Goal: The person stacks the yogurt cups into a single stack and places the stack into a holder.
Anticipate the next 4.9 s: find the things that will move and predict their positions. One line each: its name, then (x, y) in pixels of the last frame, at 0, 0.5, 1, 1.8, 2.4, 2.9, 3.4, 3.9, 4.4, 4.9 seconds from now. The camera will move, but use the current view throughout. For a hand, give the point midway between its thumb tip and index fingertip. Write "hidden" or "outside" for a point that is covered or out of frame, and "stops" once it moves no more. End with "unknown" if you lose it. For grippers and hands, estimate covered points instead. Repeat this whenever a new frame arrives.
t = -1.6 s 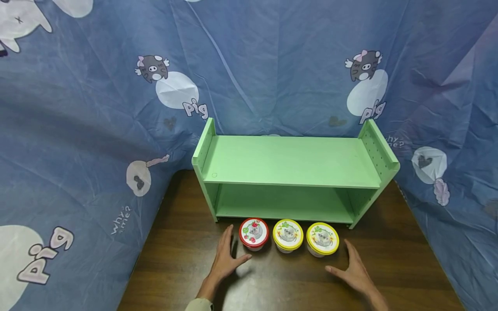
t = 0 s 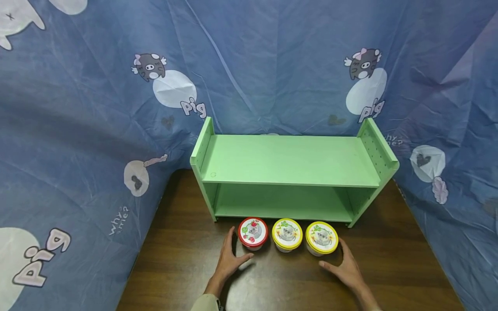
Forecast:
left hand: (241, 235) (243, 234) (244, 234) (247, 232) (249, 231) stops
right hand: (325, 245) (323, 244) (322, 243) (320, 241) (318, 239) stops

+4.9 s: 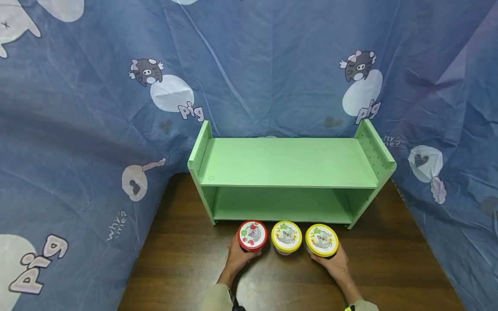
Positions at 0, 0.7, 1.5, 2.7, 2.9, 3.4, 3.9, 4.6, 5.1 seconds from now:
yogurt cup with yellow lid: (321, 241) (323, 238) (323, 233) (318, 229) (319, 227) (316, 227) (312, 226) (304, 226) (300, 226)
right hand: (315, 241) (316, 237) (316, 232) (311, 229) (311, 227) (308, 226) (304, 226) (297, 226) (294, 226)

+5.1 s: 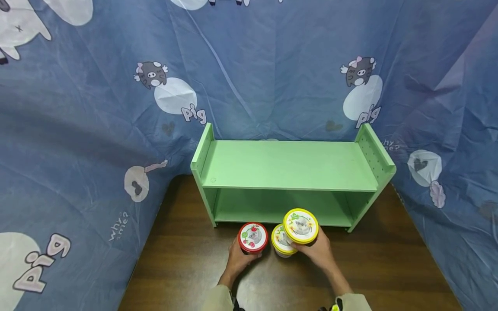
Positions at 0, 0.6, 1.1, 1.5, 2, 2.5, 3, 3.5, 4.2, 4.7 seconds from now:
yogurt cup with yellow lid: (300, 228) (296, 228) (293, 229) stops
right hand: (295, 229) (290, 228) (288, 230) stops

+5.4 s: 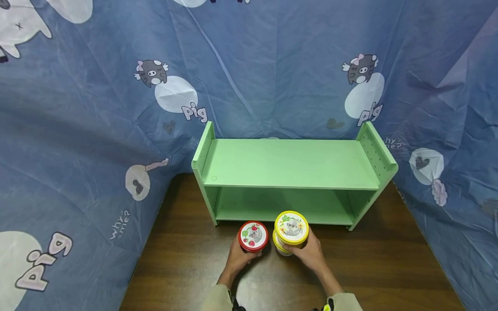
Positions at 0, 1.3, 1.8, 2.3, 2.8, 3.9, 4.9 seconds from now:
yogurt cup with red lid: (253, 237) (251, 235) (250, 233) (249, 229) (250, 224) (253, 215) (260, 210)
left hand: (252, 235) (250, 234) (249, 230) (248, 226) (249, 221) (253, 214) (260, 208)

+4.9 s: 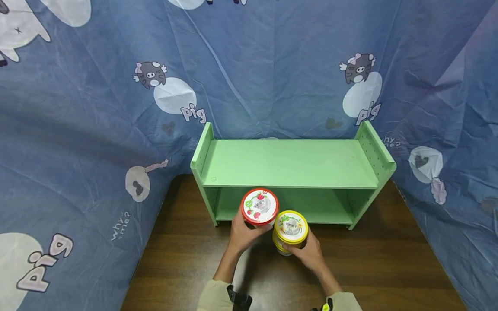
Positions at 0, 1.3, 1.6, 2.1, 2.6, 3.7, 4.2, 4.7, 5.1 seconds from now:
yogurt cup with red lid: (259, 210) (274, 209) (277, 209) (283, 210) (290, 214) stops
left hand: (259, 208) (271, 207) (275, 207) (280, 209) (286, 212) stops

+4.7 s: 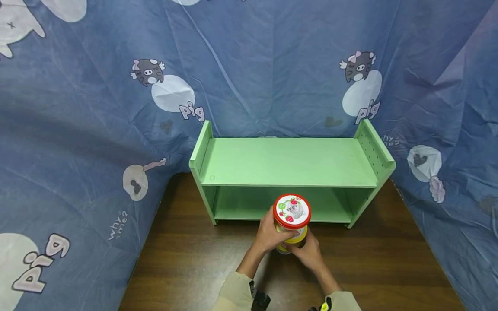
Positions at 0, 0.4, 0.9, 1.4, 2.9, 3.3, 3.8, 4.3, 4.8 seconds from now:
right hand: (287, 229) (286, 229) (286, 229) (286, 229) (304, 224) (310, 219) (315, 212) (324, 206) (333, 200)

